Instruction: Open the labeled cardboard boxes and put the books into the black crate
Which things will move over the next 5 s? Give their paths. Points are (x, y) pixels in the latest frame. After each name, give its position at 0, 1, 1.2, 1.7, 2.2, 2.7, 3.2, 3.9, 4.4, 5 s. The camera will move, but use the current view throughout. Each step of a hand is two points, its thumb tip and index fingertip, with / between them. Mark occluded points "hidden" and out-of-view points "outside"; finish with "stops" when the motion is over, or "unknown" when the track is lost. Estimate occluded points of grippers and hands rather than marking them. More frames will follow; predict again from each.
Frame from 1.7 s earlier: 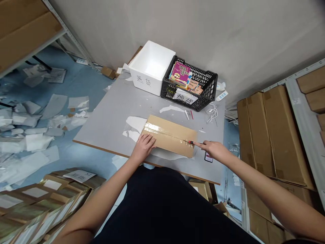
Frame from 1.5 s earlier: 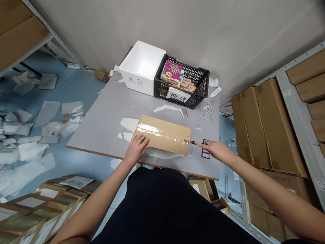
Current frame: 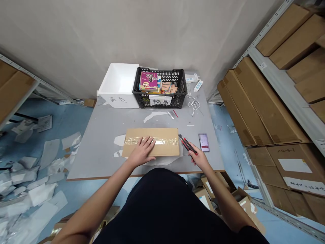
red and black utility knife: (188, 146) (188, 149) (188, 150) (189, 153) (188, 146) (188, 144) (187, 145) (189, 145) (188, 146) (187, 152)
right hand: (189, 152)/(189, 142) (189, 156)/(189, 146) (189, 156)/(189, 147) (190, 158)/(189, 149) (189, 151)/(189, 143) (189, 149)/(189, 141) (188, 150)/(189, 142) (192, 151)/(189, 143) (190, 152)/(188, 144) (187, 157)/(187, 148)

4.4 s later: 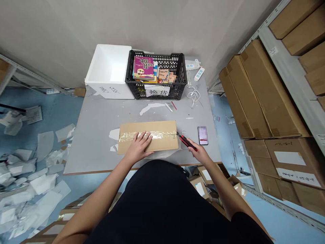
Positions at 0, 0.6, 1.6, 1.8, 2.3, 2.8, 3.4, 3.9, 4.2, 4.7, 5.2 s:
taped cardboard box with white labels: (148, 136) (148, 137) (150, 135) (146, 136) (145, 141) (147, 143) (151, 145) stops
red and black utility knife: (187, 142) (185, 149) (181, 138) (173, 128) (164, 120) (182, 140) (188, 136) (189, 146) (189, 146) (190, 147) (190, 152)
left hand: (153, 152)/(153, 137) (153, 152)/(153, 138) (134, 135)/(130, 125) (132, 141)/(127, 131) (131, 146)/(129, 138) (127, 136)/(119, 126) (146, 159)/(145, 143) (155, 163)/(157, 146) unknown
right hand: (189, 148)/(187, 139) (186, 154)/(186, 143) (180, 143)/(180, 141) (172, 131)/(171, 130) (161, 125)/(162, 122) (179, 145)/(180, 142) (188, 142)/(188, 138) (191, 154)/(191, 143) (192, 153)/(191, 143) (194, 155)/(192, 144) (194, 159)/(191, 148)

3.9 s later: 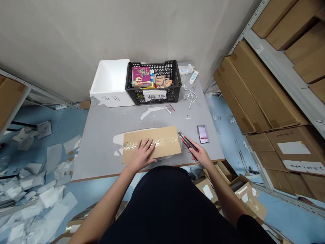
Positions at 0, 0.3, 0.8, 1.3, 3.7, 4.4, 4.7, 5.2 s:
taped cardboard box with white labels: (152, 144) (152, 144) (152, 144) (151, 145) (151, 125) (152, 131) (154, 137) (155, 147)
right hand: (190, 149)/(189, 139) (190, 148)/(189, 139) (192, 150)/(190, 140) (193, 153)/(190, 144) (170, 116)/(167, 119) (170, 124)/(172, 119) (174, 147)/(176, 142) (177, 159)/(178, 156)

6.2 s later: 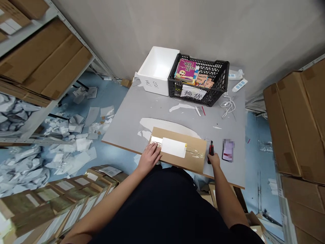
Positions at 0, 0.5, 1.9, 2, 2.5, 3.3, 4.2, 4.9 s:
red and black utility knife: (211, 151) (200, 137) (168, 143) (169, 143) (182, 147) (219, 161) (216, 163) (215, 165)
left hand: (160, 156)/(163, 149) (163, 162)/(164, 152) (162, 162)/(162, 152) (162, 162)/(162, 152) (162, 161)/(162, 152) (162, 159)/(163, 152) (175, 162)/(179, 148) (175, 162)/(180, 149)
right hand: (208, 155)/(211, 154) (199, 146)/(201, 135) (176, 148)/(163, 143) (177, 148)/(164, 143) (195, 152)/(178, 148) (239, 171)/(216, 160) (217, 171)/(217, 160) (218, 174)/(217, 162)

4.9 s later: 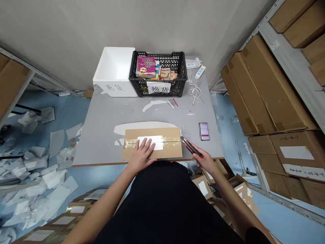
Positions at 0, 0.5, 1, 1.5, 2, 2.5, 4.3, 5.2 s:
taped cardboard box with white labels: (153, 143) (153, 144) (153, 144) (153, 143) (153, 143) (153, 143) (151, 127) (155, 128)
red and black utility knife: (191, 148) (192, 150) (191, 155) (192, 155) (190, 163) (188, 153) (182, 126) (188, 130)
left hand: (155, 158)/(156, 144) (155, 159)/(155, 144) (155, 159)/(155, 144) (155, 159)/(155, 144) (156, 159)/(155, 143) (145, 142)/(141, 130) (133, 130)/(125, 120) (152, 143)/(150, 128)
right hand: (193, 154)/(192, 144) (194, 158)/(193, 148) (193, 161)/(192, 151) (193, 161)/(192, 150) (192, 168)/(191, 158) (187, 157)/(187, 152) (179, 131)/(181, 127) (189, 134)/(190, 127)

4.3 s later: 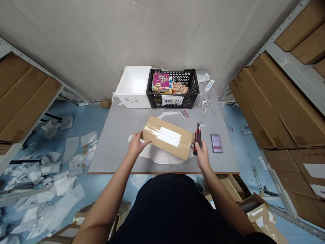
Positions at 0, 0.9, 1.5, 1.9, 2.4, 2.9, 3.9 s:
red and black utility knife: (198, 138) (204, 142) (207, 144) stops
left hand: (150, 140)/(143, 131) (168, 154)/(166, 139) stops
right hand: (196, 143)/(196, 139) (205, 146)/(205, 139) (209, 150)/(207, 141) stops

